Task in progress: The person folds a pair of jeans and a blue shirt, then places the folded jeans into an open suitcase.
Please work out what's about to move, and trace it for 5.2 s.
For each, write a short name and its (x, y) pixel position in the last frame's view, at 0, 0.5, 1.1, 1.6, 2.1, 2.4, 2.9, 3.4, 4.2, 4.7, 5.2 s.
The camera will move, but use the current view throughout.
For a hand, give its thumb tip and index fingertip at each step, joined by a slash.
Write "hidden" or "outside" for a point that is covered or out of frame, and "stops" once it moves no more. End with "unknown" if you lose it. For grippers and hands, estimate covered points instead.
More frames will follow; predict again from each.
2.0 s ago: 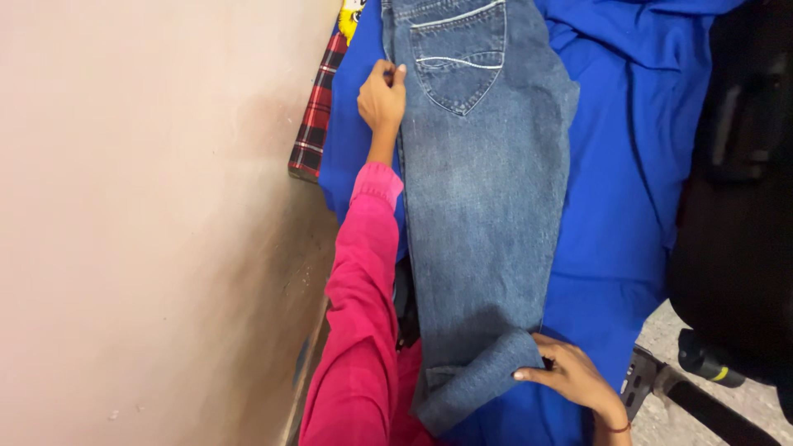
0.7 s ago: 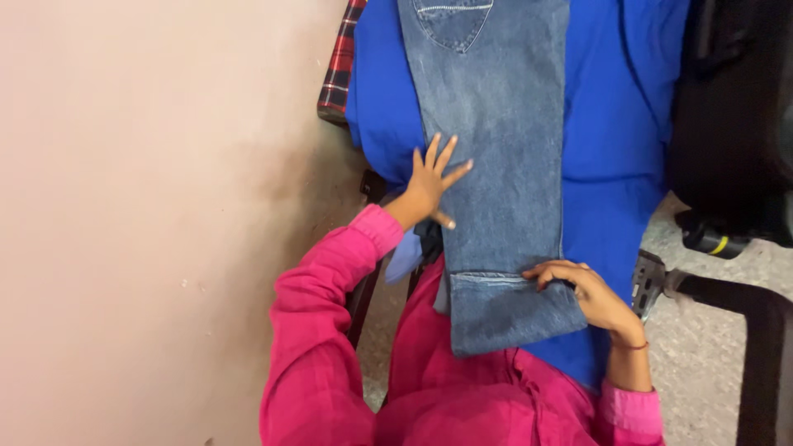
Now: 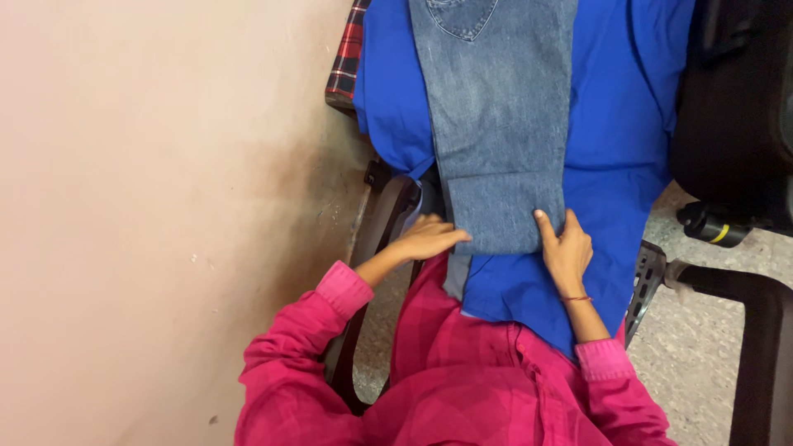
blue denim jeans: (499, 111) (498, 114) (496, 113) (497, 100) (508, 123) (508, 138) (502, 126) (499, 126) (516, 168) (514, 178) (530, 167)
left hand: (464, 241)/(459, 239) (478, 248)/(457, 237) (479, 246)/(496, 222) (482, 243)/(507, 215) (480, 270)/(514, 258) (478, 269)/(512, 263) (459, 198)/(463, 163) (469, 227)/(473, 184) (480, 273)/(507, 230) (462, 182)/(466, 187) (481, 122)/(476, 88)
right hand: (538, 212)/(559, 224) (537, 213)/(568, 198) (535, 213)/(567, 196) (593, 223)/(606, 209) (566, 246)/(604, 197) (580, 274)/(584, 238) (556, 237)/(569, 231) (526, 259)/(553, 210) (560, 300)/(549, 266) (558, 201)/(585, 167) (514, 243)/(522, 206)

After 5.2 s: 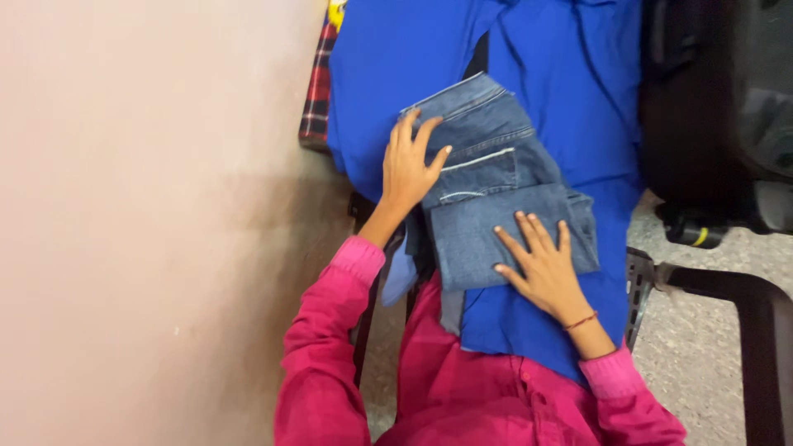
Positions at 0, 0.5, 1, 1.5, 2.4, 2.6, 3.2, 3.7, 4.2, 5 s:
blue denim jeans: (502, 188) (514, 194) (535, 213) (529, 239) (509, 244) (512, 244) (525, 252) (530, 247) (528, 258) (527, 270)
left hand: (448, 150)/(438, 118) (461, 150)/(445, 107) (471, 200)/(470, 167) (480, 272)/(502, 227) (514, 245)/(512, 218) (515, 258)/(530, 209) (572, 242)/(528, 196) (578, 235)/(541, 200) (546, 257)/(525, 186) (556, 278)/(524, 216)
right hand: (497, 264)/(500, 226) (467, 246)/(481, 217) (472, 243)/(488, 216) (513, 326)/(505, 300) (534, 213)/(563, 178) (542, 230)/(588, 198) (570, 266)/(592, 263) (572, 265)/(593, 255) (555, 284)/(551, 262) (513, 292)/(518, 272)

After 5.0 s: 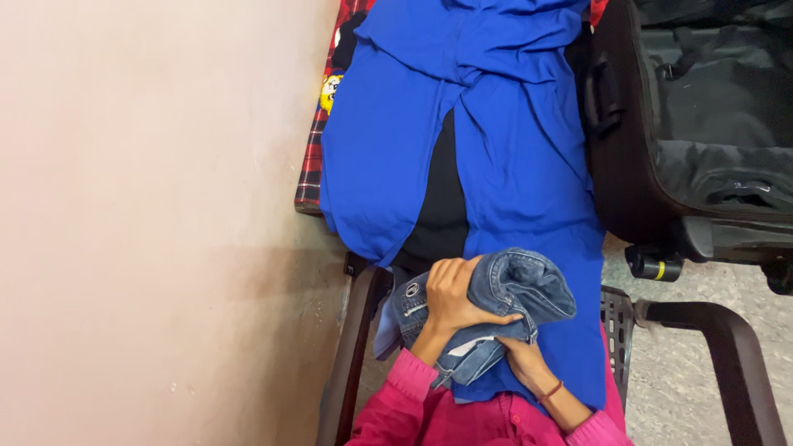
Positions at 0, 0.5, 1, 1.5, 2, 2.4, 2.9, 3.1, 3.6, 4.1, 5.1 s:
blue denim jeans: (493, 307) (534, 275) outside outside (724, 35) (691, 56) (651, 72) (678, 105) stops
royal blue trousers: (491, 142) (491, 142) (491, 142) (491, 142) (491, 142) (491, 142) (491, 142) (491, 142) (491, 142) (469, 147) (481, 149)
left hand: (519, 312)/(482, 258) (543, 294)/(497, 220) (513, 206)/(503, 185) (507, 221)/(500, 200) (509, 218)/(502, 197) (507, 218)/(500, 197) (512, 218)/(504, 197) (517, 216)/(510, 193) (399, 204)/(388, 191) (334, 225)/(305, 209) (336, 236)/(327, 235)
right hand: (495, 335)/(498, 314) (516, 313)/(524, 291) (779, 128)/outside (729, 104)/(724, 78) (697, 157)/(702, 113) (704, 145)/(709, 127) (679, 149)/(697, 126) unknown

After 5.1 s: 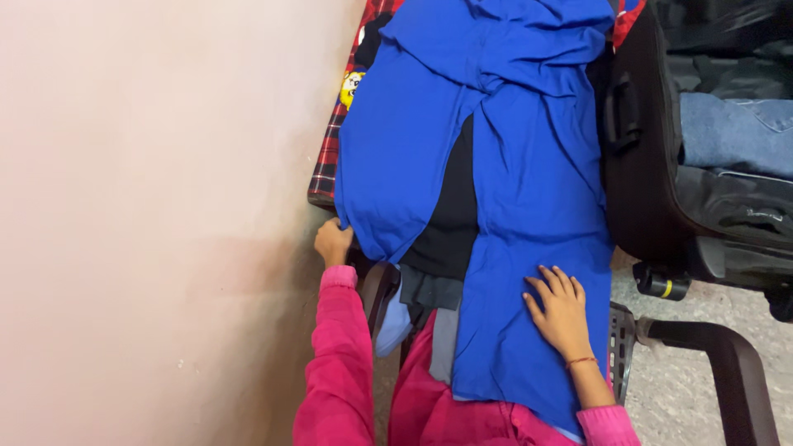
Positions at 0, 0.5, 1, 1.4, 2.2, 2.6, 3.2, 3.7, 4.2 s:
royal blue trousers: (506, 155) (510, 154) (515, 150) (498, 155) (493, 136) (498, 144) (502, 154) stops
left hand: (353, 225)/(343, 224) (330, 187)/(321, 185) (373, 239)/(353, 221) (449, 256)/(436, 232) (487, 349)/(476, 315) (495, 390)/(505, 313) (499, 365)/(527, 340) (505, 361)/(515, 345) (508, 364)/(513, 351)
right hand: (526, 297)/(529, 278) (561, 327)/(582, 299) (586, 353)/(608, 357) (587, 361)/(607, 365) (495, 332)/(505, 292) (509, 356)/(523, 308) (524, 367)/(535, 348) (515, 370)/(533, 349) (525, 366)/(539, 361)

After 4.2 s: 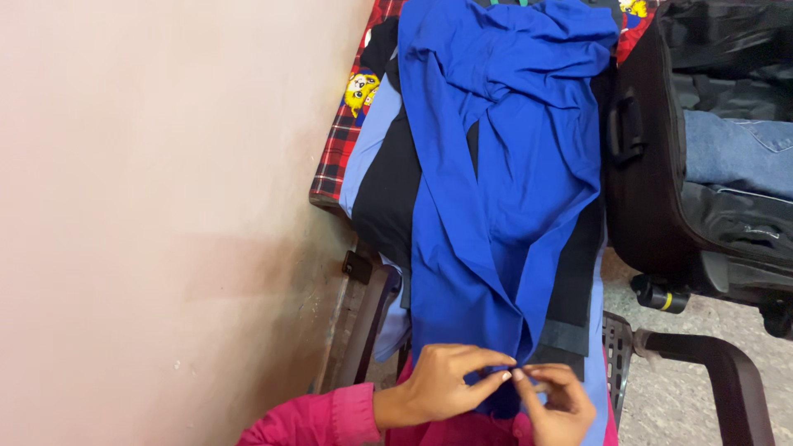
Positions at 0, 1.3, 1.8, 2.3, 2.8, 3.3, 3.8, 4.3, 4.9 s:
royal blue trousers: (501, 161) (502, 164) (500, 164) (499, 163) (494, 165) (493, 165) (493, 166) (486, 169) (470, 169)
left hand: (502, 374)/(507, 361) (502, 397)/(529, 369) (494, 336)/(493, 314) (495, 270)/(508, 242) (495, 278)/(496, 261) (487, 285)/(479, 265) (496, 282)/(484, 275) (456, 221)/(443, 221) (411, 213)/(402, 203)
right hand: (517, 377)/(531, 372) (522, 383)/(530, 366) (477, 411)/(469, 400) (463, 417)/(451, 406) (458, 415)/(446, 401) (462, 415)/(446, 397) (463, 416)/(445, 397) (468, 381)/(457, 369) (423, 391)/(410, 377)

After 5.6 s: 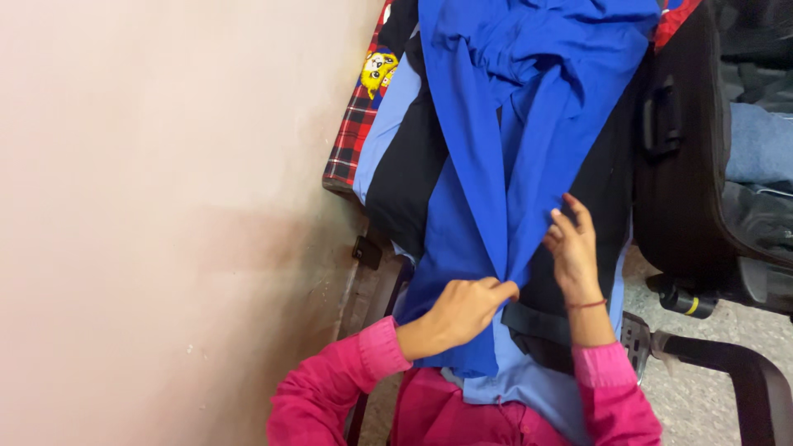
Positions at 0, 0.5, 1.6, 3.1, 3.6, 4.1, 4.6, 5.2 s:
royal blue trousers: (520, 149) (505, 144) (501, 144) (524, 166) (522, 169) (520, 168) (525, 172) (510, 182)
left hand: (498, 301)/(511, 295) (501, 336)/(515, 328) (498, 351)/(506, 344) (495, 408)/(490, 394) (475, 428)/(473, 414) (479, 404)/(479, 397) (540, 269)/(532, 260) (486, 197)/(473, 181)
right hand: (554, 215)/(560, 198) (501, 208)/(507, 200) (501, 206)/(512, 210) (562, 252)/(569, 243) (539, 250)/(547, 249) (553, 248)/(561, 241) (556, 254)/(567, 256) (516, 294)/(520, 288)

